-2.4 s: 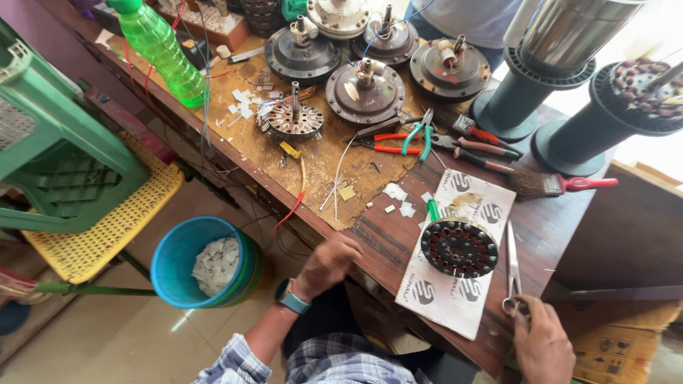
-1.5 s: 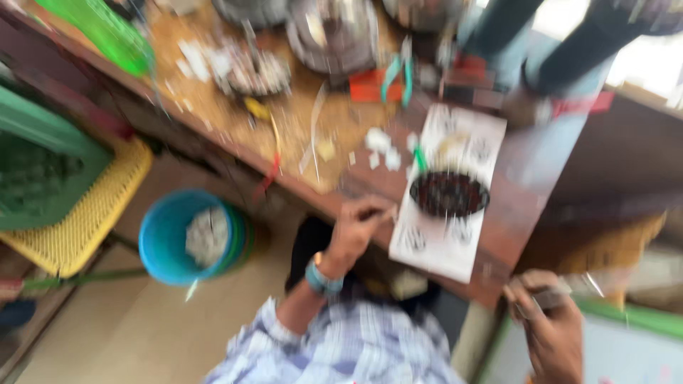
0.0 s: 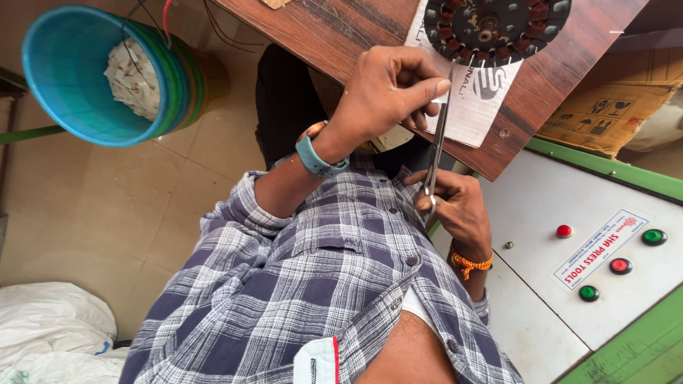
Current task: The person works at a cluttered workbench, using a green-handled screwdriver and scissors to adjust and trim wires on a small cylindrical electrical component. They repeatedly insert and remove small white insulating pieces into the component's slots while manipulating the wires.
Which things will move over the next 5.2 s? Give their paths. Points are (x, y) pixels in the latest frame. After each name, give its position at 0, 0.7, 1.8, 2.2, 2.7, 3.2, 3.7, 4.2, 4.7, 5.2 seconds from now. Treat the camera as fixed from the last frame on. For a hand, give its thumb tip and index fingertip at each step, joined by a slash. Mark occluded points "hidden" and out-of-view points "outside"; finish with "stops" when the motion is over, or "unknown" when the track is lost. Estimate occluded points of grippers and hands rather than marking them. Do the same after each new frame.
steel scissors: (439, 139) (456, 135) (446, 121) (449, 119) (446, 123) (573, 92) (551, 35) stops
small white insulating piece: (441, 96) (441, 83) (451, 95) (454, 94) (452, 92) (402, 109) (430, 120) (442, 122) (468, 99) (476, 121)
left hand: (441, 83)/(437, 89) (437, 73)/(442, 65) (454, 85)/(452, 81) (452, 88)/(449, 85) (450, 79)/(446, 79) (403, 101)/(404, 95) (416, 118)/(420, 107) (437, 120)/(441, 117) (459, 118)/(463, 102) (468, 123)/(470, 112)
right hand: (412, 201)/(411, 182) (414, 198)/(415, 150) (407, 200)/(403, 157) (414, 205)/(404, 159) (407, 192)/(407, 167) (556, 112)/(596, 68) (441, 131)/(451, 108) (441, 122)/(458, 120) (464, 109)/(474, 107) (483, 141)/(489, 117)

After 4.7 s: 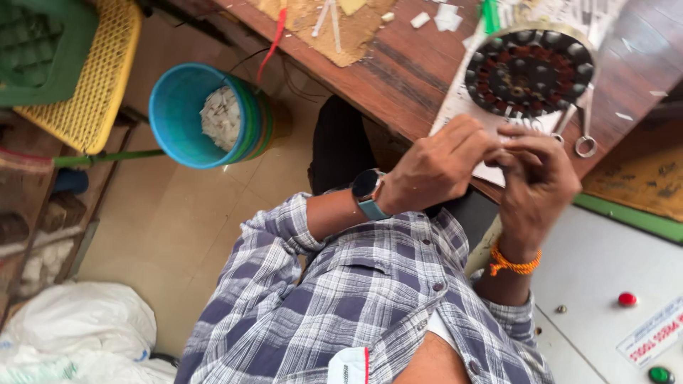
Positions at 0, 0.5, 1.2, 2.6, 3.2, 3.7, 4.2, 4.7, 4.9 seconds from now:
small white insulating piece: (502, 140) (508, 159) (509, 190) (507, 161) (488, 175) (481, 150) (472, 164) (463, 176) (494, 172)
left hand: (492, 156)/(496, 142) (500, 160)/(502, 150) (525, 73)/(576, 62) (499, 179)/(516, 148) (492, 171)/(495, 160) (477, 151)/(471, 147) (479, 178)/(476, 166) (459, 189)/(456, 170) (459, 189)/(461, 174)
right hand: (498, 149)/(508, 147) (515, 177)/(523, 156) (525, 192)/(527, 189) (513, 160)/(527, 160) (497, 167)/(505, 165) (493, 147)/(498, 138) (491, 160)/(502, 155) (475, 172)/(475, 172) (468, 174)/(468, 174)

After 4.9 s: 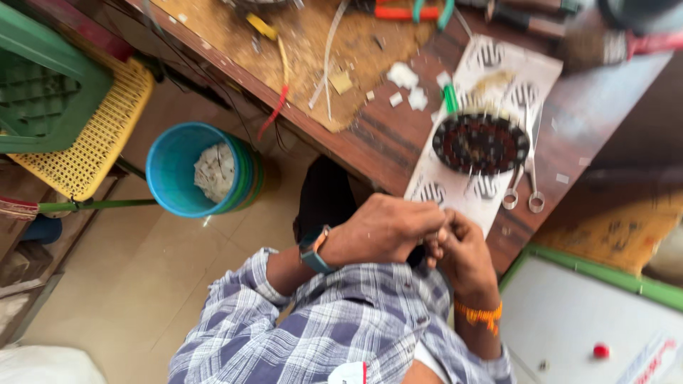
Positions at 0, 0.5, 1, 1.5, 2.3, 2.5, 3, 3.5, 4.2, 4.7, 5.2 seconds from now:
black motor stator with copper windings and shaft: (480, 142) (499, 143) (513, 159) (508, 152) (484, 158) (480, 157) (496, 165) (471, 160) (452, 180) (477, 180) (482, 175)
small white insulating piece: (461, 228) (525, 221) (512, 174) hidden hidden hidden (492, 188) hidden hidden hidden hidden
left hand: (434, 241)/(435, 228) (503, 143)/(510, 98) (493, 174)/(523, 120) (490, 171)/(507, 151) (488, 188)/(504, 152) (487, 178)/(500, 151) (487, 194)/(491, 160) (482, 188)/(494, 152) (463, 204)/(477, 178) (472, 210)/(476, 176) (473, 211)/(474, 182)
right hand: (441, 230)/(441, 231) (530, 222)/(539, 211) (519, 175)/(529, 177) (515, 173)/(517, 169) (497, 180)/(502, 174) (504, 183)/(510, 179) (501, 189)/(505, 194) (495, 189)/(490, 184) (466, 197)/(499, 180) (466, 202)/(493, 176) (477, 198)/(491, 189)

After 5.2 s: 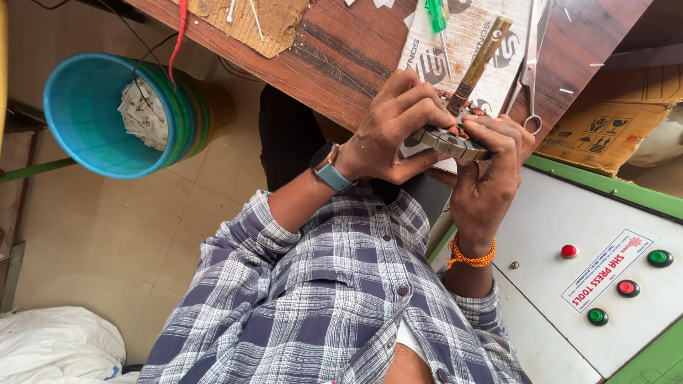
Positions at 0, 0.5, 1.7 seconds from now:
black motor stator with copper windings and shaft: (450, 139) (459, 123) (470, 115)
green-handled screwdriver: (437, 17) (437, 17) (674, 149)
left hand: (447, 155)/(448, 120) (453, 141)/(454, 107) (460, 137)/(465, 99)
right hand: (452, 141)/(469, 127) (472, 142)/(479, 115) outside

